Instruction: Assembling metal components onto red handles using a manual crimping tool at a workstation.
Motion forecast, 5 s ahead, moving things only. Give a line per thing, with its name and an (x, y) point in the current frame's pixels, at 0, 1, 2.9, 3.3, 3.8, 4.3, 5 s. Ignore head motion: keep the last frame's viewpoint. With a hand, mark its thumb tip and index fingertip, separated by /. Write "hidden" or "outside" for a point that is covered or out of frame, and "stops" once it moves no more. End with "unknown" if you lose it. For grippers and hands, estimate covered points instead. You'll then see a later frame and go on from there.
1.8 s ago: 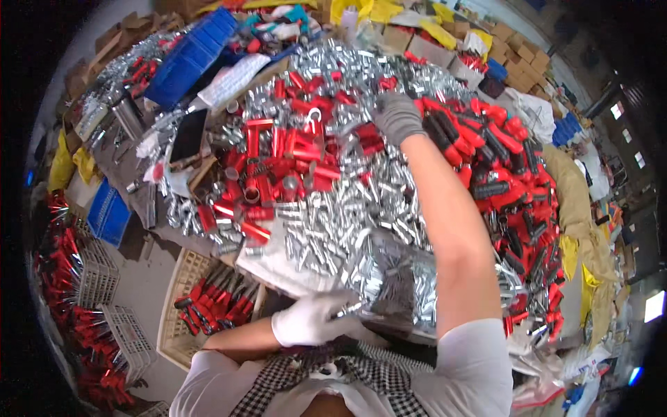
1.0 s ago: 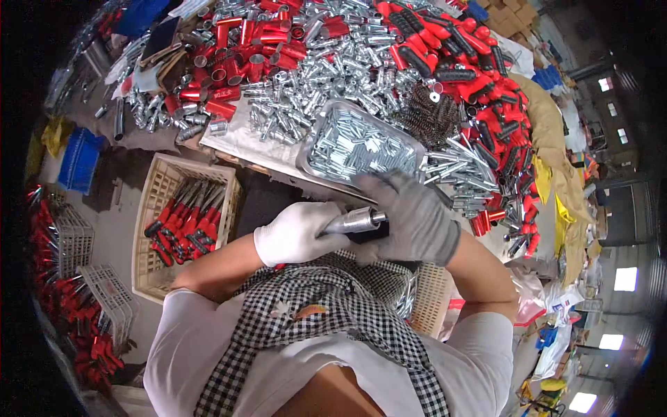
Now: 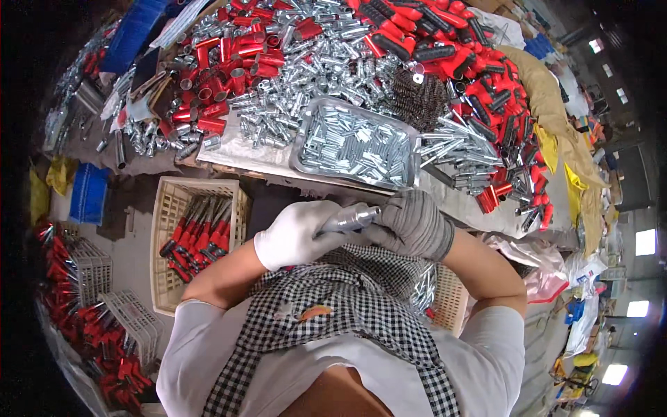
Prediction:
chrome tube assembly: (350, 218) (276, 199) hidden (312, 216) (206, 205) (199, 209) hidden
red metal sleeve: hidden (325, 248) hidden (345, 235) (260, 232) (190, 226) hidden
red and black pistol handle: hidden hidden hidden (389, 242) (312, 265) (187, 260) hidden
left hand: (340, 241)/(339, 219) (334, 227)/(332, 215) (331, 237)/(323, 240) (288, 182)/(308, 178) (171, 187)/(203, 186) (195, 252)/(193, 249) (170, 231)/(168, 226)
right hand: (363, 236)/(366, 210) (346, 249)/(344, 205) (309, 216)/(307, 218) (368, 256)/(356, 235) (299, 233)/(275, 246) (313, 235)/(303, 238) (333, 232)/(326, 231)

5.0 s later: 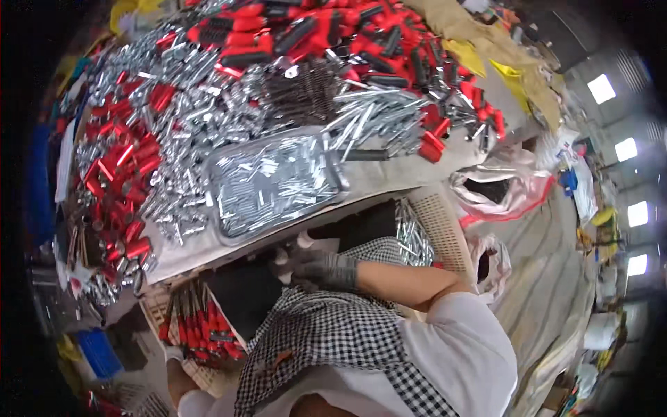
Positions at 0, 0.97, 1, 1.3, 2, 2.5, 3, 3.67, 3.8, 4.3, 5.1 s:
silver metal barrel: hidden hidden hidden hidden hidden (317, 255) (336, 246) (361, 220) (368, 219) (378, 240) (367, 181)
small silver metal fitting: hidden hidden hidden hidden (169, 97) (305, 261) (314, 241) hidden hidden hidden hidden
left hand: (177, 334)/(172, 330) (320, 240)/(319, 232) (311, 233)/(310, 225) (207, 120)/(198, 118) (187, 99)/(179, 92) (316, 277)/(316, 248) (303, 237)/(298, 233) (332, 212)/(321, 209) (338, 218)/(327, 205) (369, 243)/(367, 234) (355, 190)/(358, 170)
right hand: (298, 268)/(292, 270) (417, 117)/(412, 110) (420, 117)/(416, 106) (366, 174)/(360, 175) (331, 229)/(332, 209) (316, 269)/(291, 222) (335, 264)/(319, 229) (359, 235)/(351, 210) (360, 234)/(353, 210) (372, 247)/(369, 224) unknown

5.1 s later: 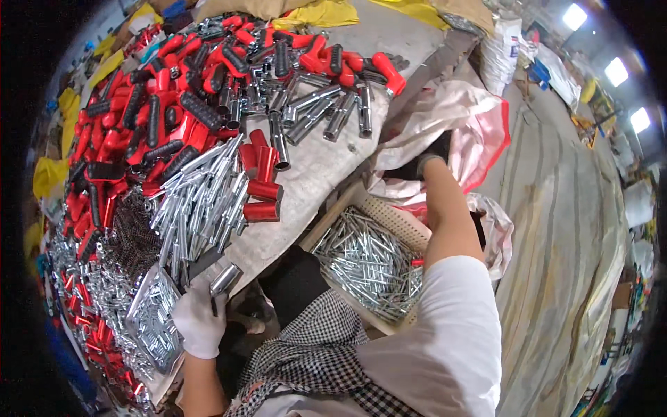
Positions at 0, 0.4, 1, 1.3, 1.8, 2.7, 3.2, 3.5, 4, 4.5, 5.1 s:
silver metal barrel: (224, 279) (223, 282) (230, 280) (228, 281) (227, 279) (231, 276) (225, 278) (226, 277) (222, 286) (210, 317) (155, 345)
tangled bunch of thin springs: hidden hidden hidden hidden hidden (437, 144) (437, 138) (444, 140) (451, 133) (440, 73) hidden
left hand: (218, 296)/(203, 281) (218, 296)/(202, 281) (225, 296)/(208, 284) (224, 297)/(206, 286) (223, 294)/(208, 291) (224, 295)/(209, 285) (223, 293)/(209, 286) (224, 290)/(210, 286) (220, 301)/(205, 290) (214, 332)/(198, 325) (168, 358)/(155, 358)

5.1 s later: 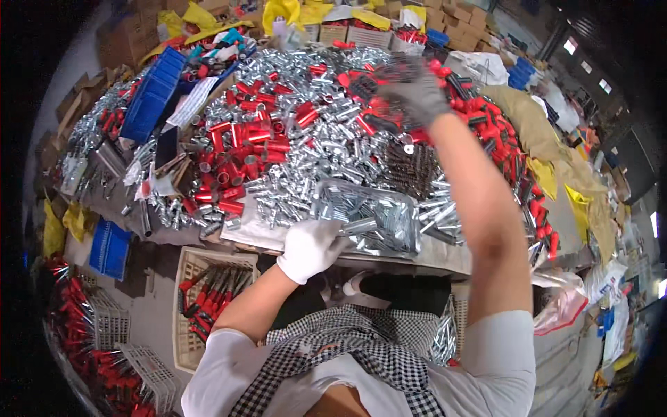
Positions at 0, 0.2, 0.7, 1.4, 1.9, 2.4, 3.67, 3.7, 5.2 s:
silver metal barrel: (357, 226) (334, 217) (330, 217) (379, 244) (404, 255) (400, 257) (405, 235) (406, 235) (404, 252)
tangled bunch of thin springs: (391, 89) (321, 96) (297, 155) stops
left hand: (346, 243)/(337, 230) (322, 235)/(314, 224) (317, 229)/(311, 225) (357, 230)/(350, 210) (345, 182)/(344, 158) (344, 162)/(345, 143) (301, 100)/(292, 104) (299, 107)/(290, 107) (355, 153)/(351, 138)
right hand: (380, 94)/(392, 64) (312, 115)/(331, 77) (318, 104)/(323, 84) (389, 264)/(385, 246) (407, 281)/(402, 262) (413, 276)/(408, 261) (412, 254)/(398, 242) (410, 254)/(398, 242) (411, 270)/(411, 252)

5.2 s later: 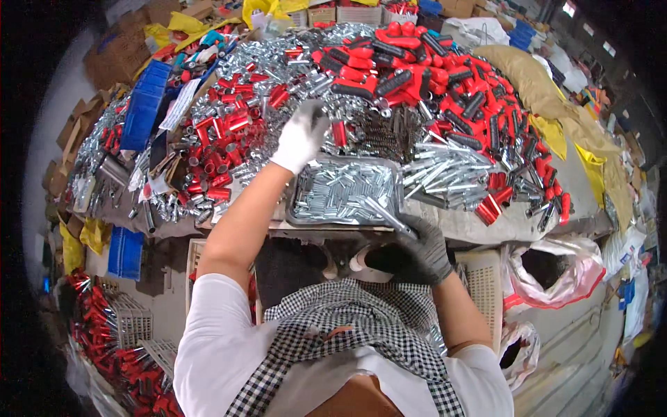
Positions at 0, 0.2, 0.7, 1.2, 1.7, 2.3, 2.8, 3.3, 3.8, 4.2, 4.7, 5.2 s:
silver metal barrel: (391, 218) (400, 225) (377, 246) (380, 248) (405, 235) (428, 200) (428, 194) (412, 220) (387, 254) hidden hidden hidden
wide chrome tube: hidden hidden hidden hidden hidden hidden (432, 91) (334, 182) (345, 232) (347, 262) (369, 245) (373, 243)
left hand: (326, 123)/(321, 108) (330, 188)/(334, 164) (353, 260)/(363, 240) (357, 255)/(370, 240) (376, 233)/(392, 215) (436, 102)/(432, 102) (421, 95)/(417, 91) (334, 170)/(341, 162) (327, 230)/(327, 224) (337, 247)/(336, 246) (330, 175)/(330, 169) (353, 225)/(355, 226)
right hand: (399, 238)/(398, 218) (404, 240)/(405, 223) (374, 259)/(371, 232) (366, 262)/(365, 237) (395, 246)/(399, 229) (427, 211)/(429, 202) (429, 208)/(430, 198) (413, 235)/(416, 223) (377, 260)/(384, 246) (345, 282)/(355, 241) (374, 264)/(379, 244) (367, 261)/(369, 235)

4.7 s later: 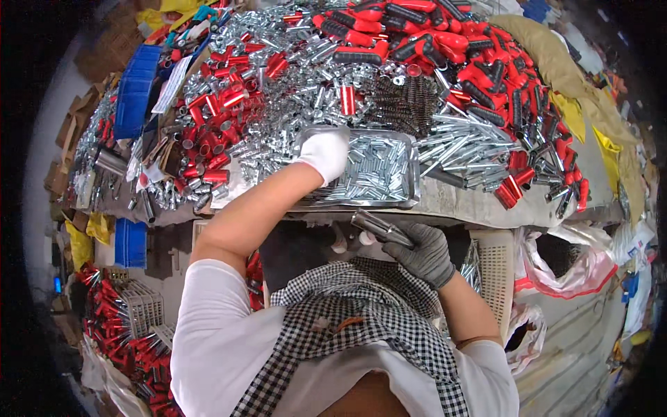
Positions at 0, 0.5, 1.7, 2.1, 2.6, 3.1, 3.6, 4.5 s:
wide chrome tube: (381, 228) (386, 229) (373, 249) (378, 245) (401, 227) (404, 213) (375, 215) (376, 212)
red metal sleeve: (347, 100) (347, 100) (347, 100) (347, 100) (347, 100) (341, 128) (333, 165) hidden
left hand: (337, 149)/(337, 142) (364, 211)/(366, 211) (364, 264)/(363, 236) (369, 255)/(371, 233) (381, 216)/(403, 202) (346, 102)/(346, 96) (327, 162)/(334, 144) (377, 215)/(377, 220)
right hand: (386, 249)/(392, 227) (379, 248)/(382, 218) (387, 260)/(383, 236) (385, 254)/(391, 233) (414, 246)/(409, 218) (421, 248)/(416, 222) (393, 247)/(382, 224) (387, 247)/(387, 219)

